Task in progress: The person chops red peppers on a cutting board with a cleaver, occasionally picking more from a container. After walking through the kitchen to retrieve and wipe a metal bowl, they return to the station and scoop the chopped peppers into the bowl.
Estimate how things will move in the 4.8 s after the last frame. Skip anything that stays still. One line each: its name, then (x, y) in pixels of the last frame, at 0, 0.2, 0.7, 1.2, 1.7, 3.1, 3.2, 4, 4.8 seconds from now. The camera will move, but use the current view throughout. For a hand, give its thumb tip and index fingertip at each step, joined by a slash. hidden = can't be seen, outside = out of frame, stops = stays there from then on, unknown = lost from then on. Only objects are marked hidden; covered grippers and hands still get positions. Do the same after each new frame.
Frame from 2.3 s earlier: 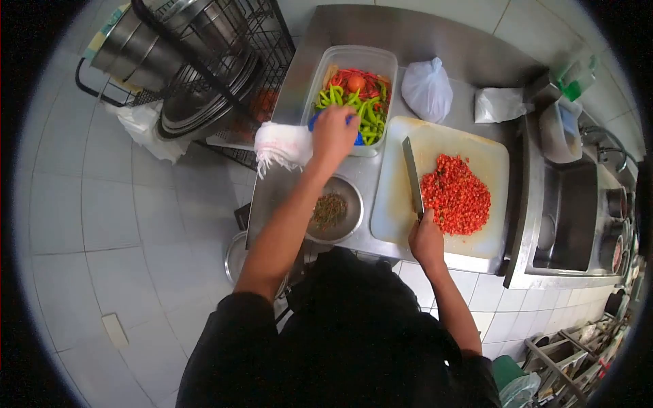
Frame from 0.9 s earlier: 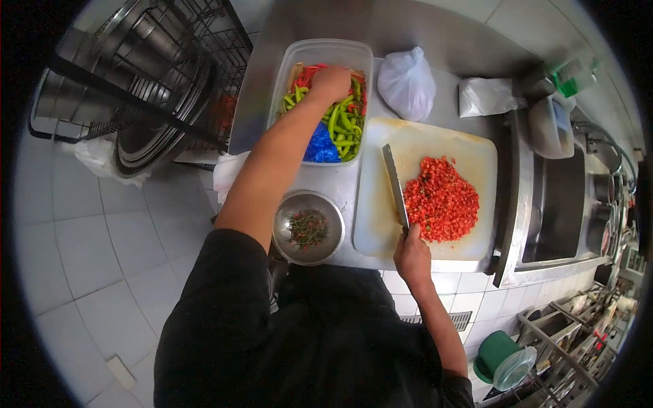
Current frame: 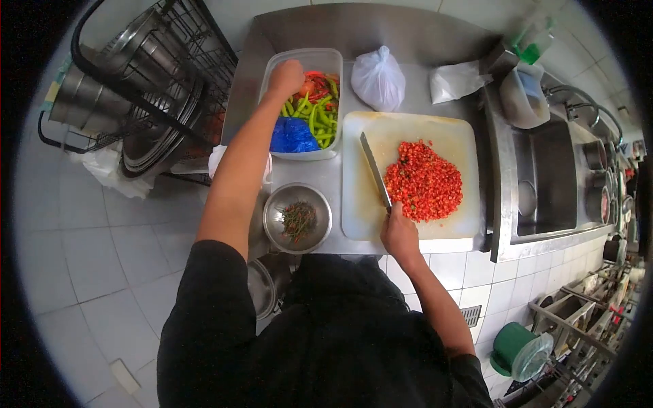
cleaver with dark red handle: (375, 173) (375, 173) (378, 173) (391, 175) (382, 175) (380, 170) (381, 172) (376, 170) (375, 172)
red chili pepper: hidden hidden (289, 95) (377, 210) (375, 208) (378, 202) stops
left hand: (298, 67)/(298, 69) (291, 77)/(291, 78) (288, 80)/(282, 78) (362, 213)/(362, 214) (362, 211)/(361, 210) (364, 209)/(366, 208) (364, 208)/(366, 207) (369, 207)/(370, 207) (371, 205)/(372, 205)

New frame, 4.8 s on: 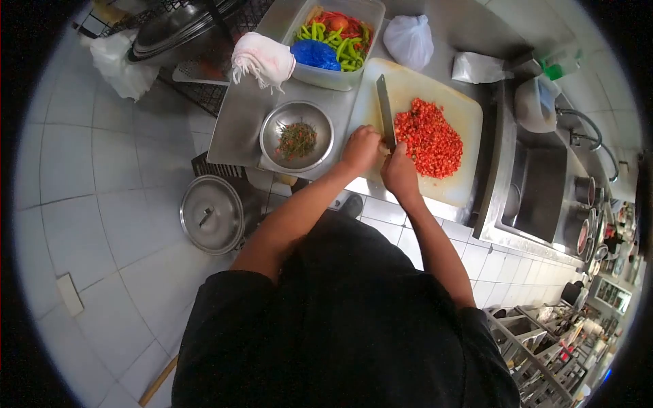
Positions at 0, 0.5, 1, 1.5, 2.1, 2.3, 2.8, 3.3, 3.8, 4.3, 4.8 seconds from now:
cleaver with dark red handle: (387, 113) (388, 112) (388, 112) (372, 119) (374, 123) stops
deep cylindrical steel bowl: hidden hidden hidden hidden (237, 71) (237, 71) (237, 71) (237, 71) (237, 71) (236, 74) (154, 119)
left hand: (375, 142)/(375, 143) (374, 140)/(375, 140) (374, 141)/(375, 139) (310, 139)/(308, 128) (269, 101)/(262, 89) (172, 78)/(170, 70) (151, 105)/(153, 101) (170, 77)/(172, 80) (231, 62)/(226, 66) (228, 73)/(231, 75) (144, 124)/(145, 121)
right hand: (392, 156)/(399, 150) (392, 151)/(400, 145) (392, 150)/(401, 145) (366, 161)/(380, 140) (368, 160)/(384, 148) (366, 98)/(371, 100) outside (250, 29)/(266, 18) (408, 249)/(413, 246) (396, 267)/(398, 266) (441, 229)/(439, 227)

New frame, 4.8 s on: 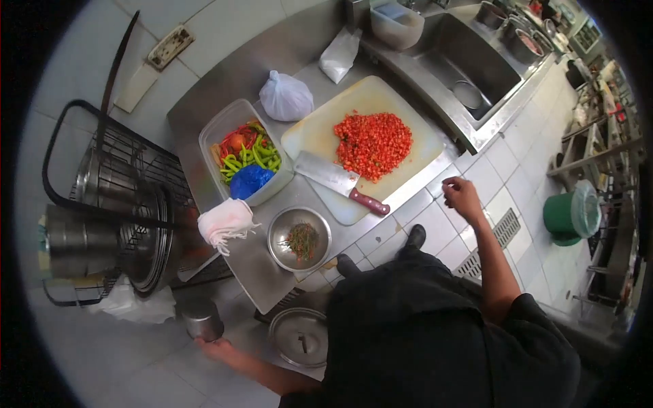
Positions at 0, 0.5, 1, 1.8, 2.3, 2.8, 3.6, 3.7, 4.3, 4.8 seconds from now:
deep cylindrical steel bowl: (201, 319) (500, 110) (569, 128) (583, 198) (592, 114) (595, 122) (596, 84) (597, 87) (591, 71) (587, 60)
left hand: (198, 327)/(196, 325) (463, 101)/(464, 104) (568, 118)/(566, 106) (581, 114)/(578, 110) (575, 91)/(572, 88) (595, 89)/(594, 88) (583, 56)/(583, 57) (585, 54)/(585, 55) unknown
right hand: (445, 183)/(443, 182) (534, 146)/(530, 146) (575, 124)/(568, 118) (584, 196)/(582, 200) (593, 114)/(593, 116) (595, 121)/(595, 123) (597, 83)/(597, 84) (597, 86)/(597, 87) unknown

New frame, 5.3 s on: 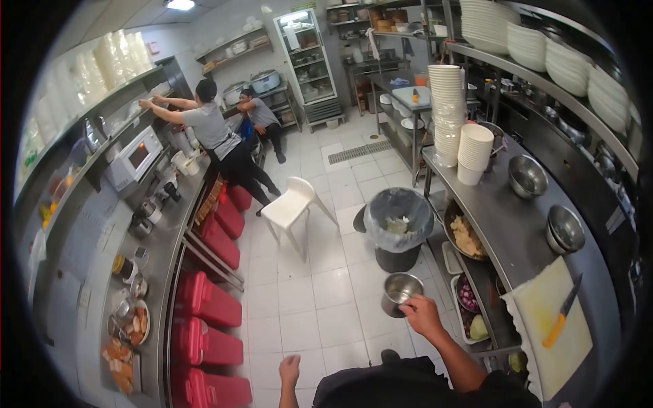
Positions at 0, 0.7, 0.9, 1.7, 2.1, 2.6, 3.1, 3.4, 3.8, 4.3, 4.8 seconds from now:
deep cylindrical steel bowl: (402, 294) (329, 185) (332, 166) (318, 126) (327, 117) (355, 102) (347, 100) (348, 96) (366, 104) (368, 141) (363, 198)
left hand: (297, 355)/(294, 355) (280, 208)/(284, 213) (301, 175)/(309, 183) (305, 126)/(322, 130) (311, 127)/(323, 135) (342, 108)/(354, 117) (342, 98)/(352, 102) (343, 92)/(353, 93) (364, 98)/(371, 101) (377, 131)/(378, 139) (380, 182)/(374, 202)
right hand: (402, 304)/(403, 302) (329, 193)/(332, 193) (333, 174)/(336, 173) (321, 128)/(321, 126) (332, 121)/(331, 120) (357, 105)/(357, 105) (345, 102)/(346, 101) (349, 97)/(353, 95) (360, 118)/(363, 120) (352, 169)/(355, 174) (317, 239)/(320, 245)

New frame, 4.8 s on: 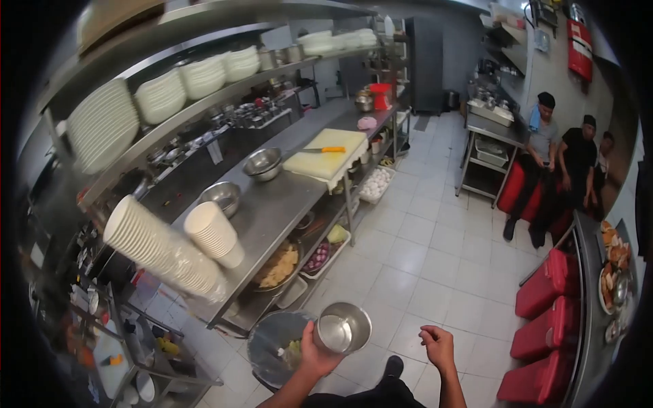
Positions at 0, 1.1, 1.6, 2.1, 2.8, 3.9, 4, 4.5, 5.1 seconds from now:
deep cylindrical steel bowl: (342, 328) (362, 141) (334, 138) (342, 118) (365, 99) (392, 109) (393, 108) (399, 116) (394, 124)
gray cloth: hidden hidden hidden (331, 34) (415, 74) (406, 106) (405, 108) (411, 118) (404, 121)
left hand: (308, 320)/(337, 314) (345, 141)/(359, 137) (325, 138)/(329, 135) (339, 118)/(335, 116) (352, 101)/(358, 97) (385, 98)/(391, 106) (387, 98)/(392, 108) (390, 104)/(391, 112) (385, 113)/(382, 122)
right hand: (422, 331)/(421, 328) (428, 117)/(428, 118) (361, 33)/(361, 33) (334, 29)/(335, 26) (402, 26)/(402, 26) (405, 109)/(397, 107) (405, 110)/(398, 109) (418, 125)/(408, 125) (410, 128)/(405, 129)

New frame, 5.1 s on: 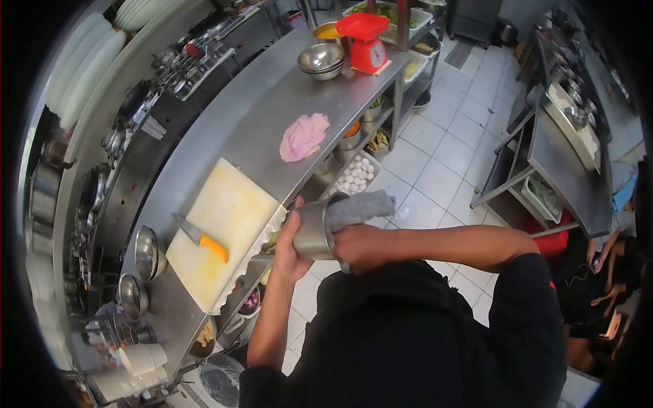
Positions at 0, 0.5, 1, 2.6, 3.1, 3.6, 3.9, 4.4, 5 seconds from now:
deep cylindrical steel bowl: (318, 228) (286, 231) (294, 245) (358, 137) (295, 105) (316, 106) (388, 77) (492, 51) (500, 42)
gray cloth: (357, 211) (325, 206) (292, 205) (390, 101) outside hidden hidden hidden hidden
left hand: (290, 212)/(302, 196) (255, 227)/(284, 209) (263, 243)/(281, 215) (334, 123)/(334, 119) (261, 119)/(287, 96) (296, 101)/(318, 89) (348, 70)/(370, 66) (469, 30)/(483, 41) (496, 30)/(491, 38)
right hand: (356, 260)/(342, 254) (352, 247)/(336, 242) (303, 219)/(291, 182) (393, 134)/(373, 112) unknown

